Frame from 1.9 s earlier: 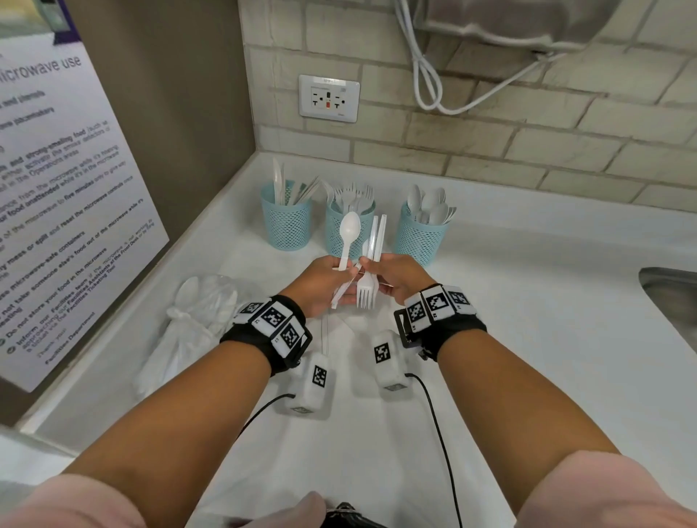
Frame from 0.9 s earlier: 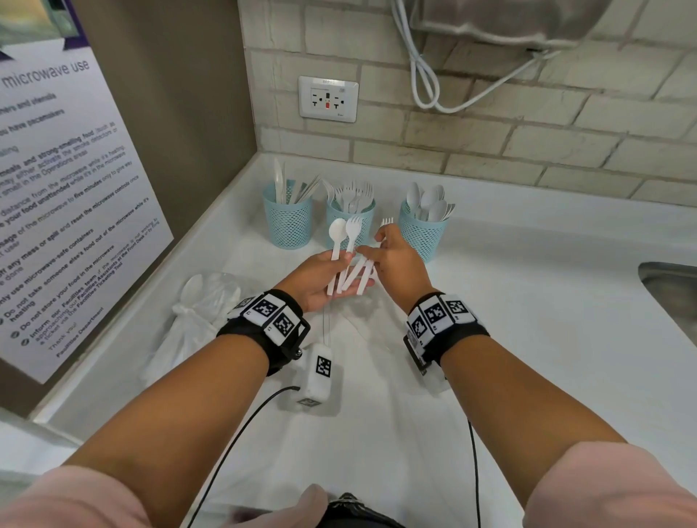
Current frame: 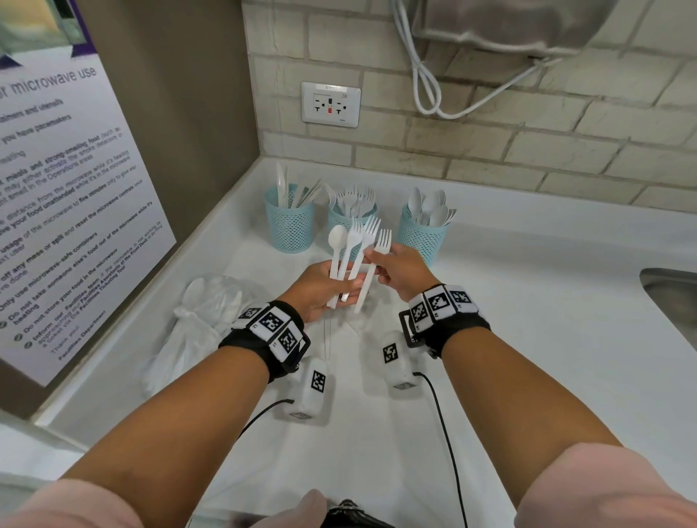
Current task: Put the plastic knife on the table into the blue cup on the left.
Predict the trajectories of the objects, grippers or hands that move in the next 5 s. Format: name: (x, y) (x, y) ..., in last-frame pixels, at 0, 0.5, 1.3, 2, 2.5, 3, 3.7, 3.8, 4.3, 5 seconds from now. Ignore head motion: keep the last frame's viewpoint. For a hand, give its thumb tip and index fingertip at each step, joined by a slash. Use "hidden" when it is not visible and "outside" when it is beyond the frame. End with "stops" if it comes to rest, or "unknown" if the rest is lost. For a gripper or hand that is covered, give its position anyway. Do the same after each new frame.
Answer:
white plastic spoon: (334, 261) (340, 258) (346, 261) (333, 246) (328, 233) (312, 214) (331, 212) (336, 211) (450, 188) hidden
bunch of white plastic forks: (364, 261) (363, 259) (366, 247) (356, 240) (354, 230) (368, 181) hidden hidden hidden hidden
left hand: (362, 284)/(365, 270) (351, 261)/(363, 266) (350, 259)/(359, 266) (337, 247)/(346, 257) (332, 237)/(341, 251) (309, 211)/(331, 223) (326, 205)/(347, 224) (331, 205)/(351, 226) (346, 290)/(314, 272) (338, 309)/(324, 306)
right hand: (367, 250)/(367, 249) (362, 249)/(367, 241) (361, 233)/(365, 232) (368, 230)/(354, 222) (359, 209)/(348, 214) (391, 143)/(383, 146) (325, 180)/(334, 159) (326, 188)/(330, 170) (482, 158)/(479, 147) (356, 316)/(380, 312)

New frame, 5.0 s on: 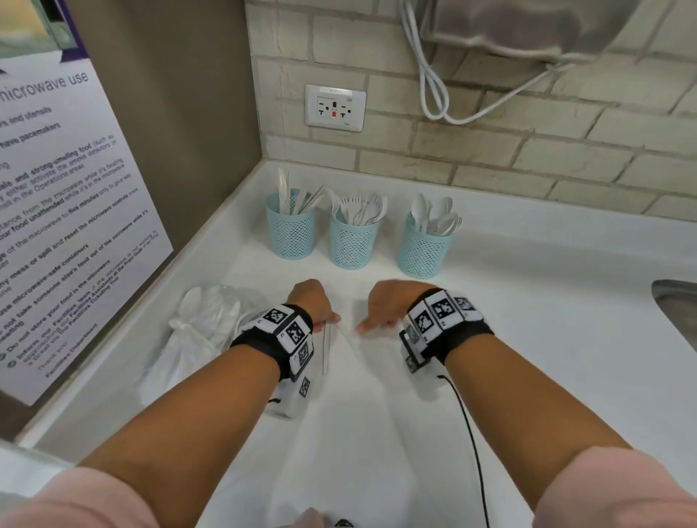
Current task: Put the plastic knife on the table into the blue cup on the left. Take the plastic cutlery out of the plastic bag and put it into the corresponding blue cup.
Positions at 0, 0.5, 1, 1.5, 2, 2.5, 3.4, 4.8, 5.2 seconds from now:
white plastic spoon: (326, 340) (328, 323) (330, 310) (348, 286) (346, 289) (361, 250) hidden hidden hidden
white plastic knife: (357, 348) (353, 332) (348, 316) (371, 253) (341, 301) (319, 267) (265, 161) hidden hidden
clear plastic bag of cutlery: (196, 335) (196, 335) (196, 335) (196, 335) (196, 335) (196, 335) (196, 335) (229, 330) (230, 331)
left hand: (338, 319)/(324, 316) (321, 309)/(324, 311) (335, 290)/(330, 293) (357, 261)/(357, 265) (355, 273)/(354, 272) (321, 258)/(323, 235) (253, 134)/(260, 127) (232, 330)/(186, 303) (204, 340)/(188, 315)
right hand: (357, 328)/(382, 324) (357, 338)/(369, 331) (362, 319)/(361, 318) (365, 254)/(371, 232) (354, 256)/(354, 253) (394, 225)/(393, 213) (439, 216)/(444, 201) (230, 327)/(212, 290) (237, 320)/(224, 295)

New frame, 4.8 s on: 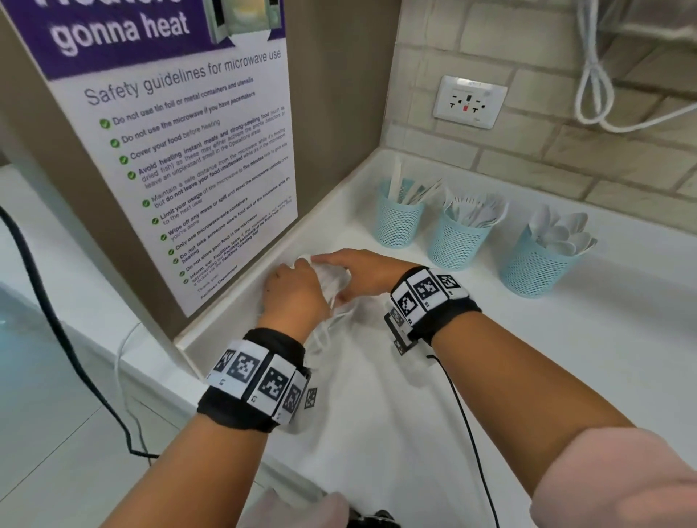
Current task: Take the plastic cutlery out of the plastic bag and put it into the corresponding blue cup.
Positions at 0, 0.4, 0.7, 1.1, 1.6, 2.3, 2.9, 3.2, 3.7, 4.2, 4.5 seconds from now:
clear plastic bag of cutlery: (327, 299) (327, 300) (366, 290) (467, 320) (458, 329) (460, 326) (458, 320) (460, 319) (467, 306) (467, 306) (459, 313)
left hand: (333, 300)/(298, 266) (307, 302)/(298, 277) (345, 271)/(351, 254) (475, 292)/(486, 262) (435, 292)/(463, 266) (458, 299)/(455, 298) (468, 281)/(458, 287) (468, 269)/(459, 276) (486, 244)/(479, 256) (468, 162)/(486, 187) (454, 180)/(462, 203)
right hand: (331, 297)/(319, 260) (337, 292)/(329, 267) (380, 278)/(379, 254) (506, 336)/(522, 330) (476, 307)/(476, 274) (515, 254)/(513, 213) (495, 292)/(498, 294) (497, 285)/(493, 278) (502, 252)/(502, 257) (480, 245)/(489, 252) (491, 260)/(517, 281)

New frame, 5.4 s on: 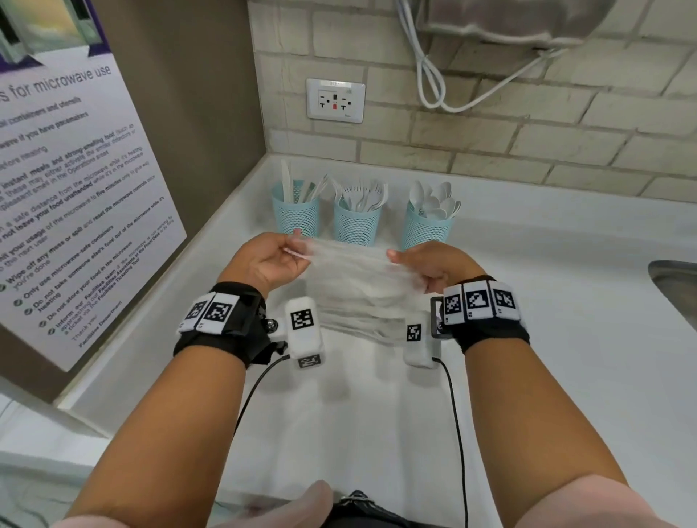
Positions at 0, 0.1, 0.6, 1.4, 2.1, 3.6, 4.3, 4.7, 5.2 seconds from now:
white plastic spoon: hidden hidden hidden hidden hidden hidden hidden (358, 275) (358, 238)
left hand: (299, 244)/(300, 230) (313, 229)/(305, 232) (316, 244)/(324, 254) (313, 257)/(305, 267) (286, 280)/(291, 271) (332, 257)/(338, 255) (351, 282)/(353, 266) (363, 279)/(354, 271) (367, 228)/(374, 230)
right hand: (387, 250)/(395, 264) (394, 242)/(391, 256) (409, 225)/(403, 249) (402, 248)/(404, 262) (415, 290)/(420, 282) (394, 260)/(387, 252) (391, 258)/(386, 254) (394, 259)/(388, 254) (392, 202)/(386, 205)

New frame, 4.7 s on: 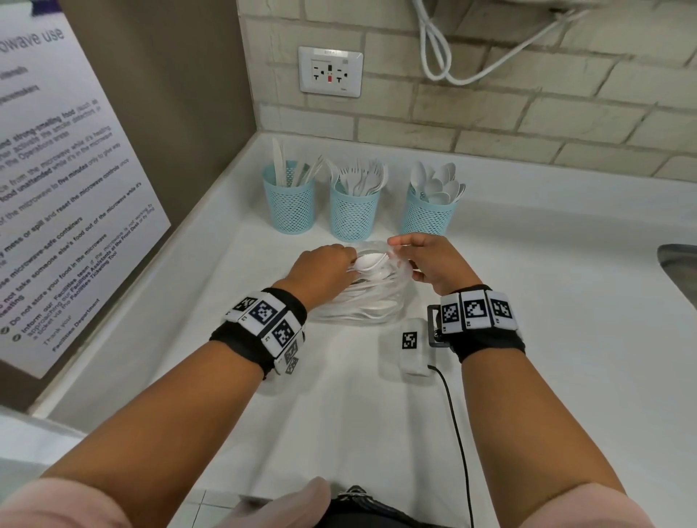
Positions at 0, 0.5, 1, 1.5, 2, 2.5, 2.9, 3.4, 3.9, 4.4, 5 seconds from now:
clear plastic bag of cutlery: (364, 288) (348, 281) stops
white plastic knife: hidden (354, 230) (361, 241) (343, 151) (304, 174) hidden hidden hidden hidden hidden hidden
white plastic fork: hidden (352, 222) (345, 237) (282, 217) (264, 213) (310, 211) (384, 185) (361, 179) hidden hidden hidden
white plastic spoon: (355, 265) (355, 226) (350, 237) (284, 219) (265, 215) (306, 216) (332, 230) (332, 225) (364, 213) (440, 181) hidden
left hand: (361, 268)/(351, 259) (365, 215)/(373, 216) (356, 219)/(374, 217) (278, 198)/(294, 199) (257, 201)/(275, 196) (312, 201)/(322, 202) (341, 211)/(353, 215) (332, 216)/(349, 220) (360, 209)/(369, 216) (358, 289)/(349, 260) (357, 286)/(350, 271)
right hand: (394, 247)/(387, 242) (392, 187)/(385, 189) (381, 211)/(383, 199) (383, 122)/(376, 109) (313, 157)/(297, 150) (311, 169)/(320, 163) (416, 157)/(418, 141) (375, 172)/(370, 157) (385, 162)/(378, 164) (462, 149)/(455, 143) (382, 227)/(380, 226)

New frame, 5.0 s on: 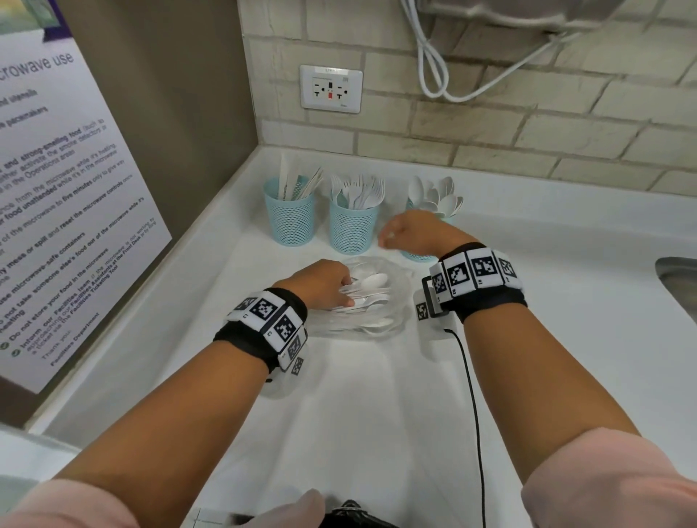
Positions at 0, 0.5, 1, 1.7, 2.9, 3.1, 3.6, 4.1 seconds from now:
white plastic fork: hidden (348, 257) (351, 254) (362, 220) hidden hidden hidden hidden
white plastic knife: hidden (342, 253) (337, 263) (320, 248) (320, 249) (318, 210) (309, 179) hidden
white plastic spoon: (351, 287) (338, 254) (330, 257) (316, 246) (308, 247) (277, 244) (260, 236) (292, 230)
left hand: (356, 299)/(349, 283) (351, 257)/(352, 266) (350, 247)/(362, 242) (335, 228)/(344, 231) (325, 224)/(335, 222) (291, 219)/(305, 219) (255, 199)/(274, 212) (295, 214)/(303, 215)
right hand: (381, 240)/(379, 239) (388, 249)/(374, 234) (367, 228)/(362, 215) (390, 191)/(387, 176) (325, 206)/(323, 191) (342, 171)/(342, 163) (320, 160)/(307, 151) (285, 172)/(294, 167)

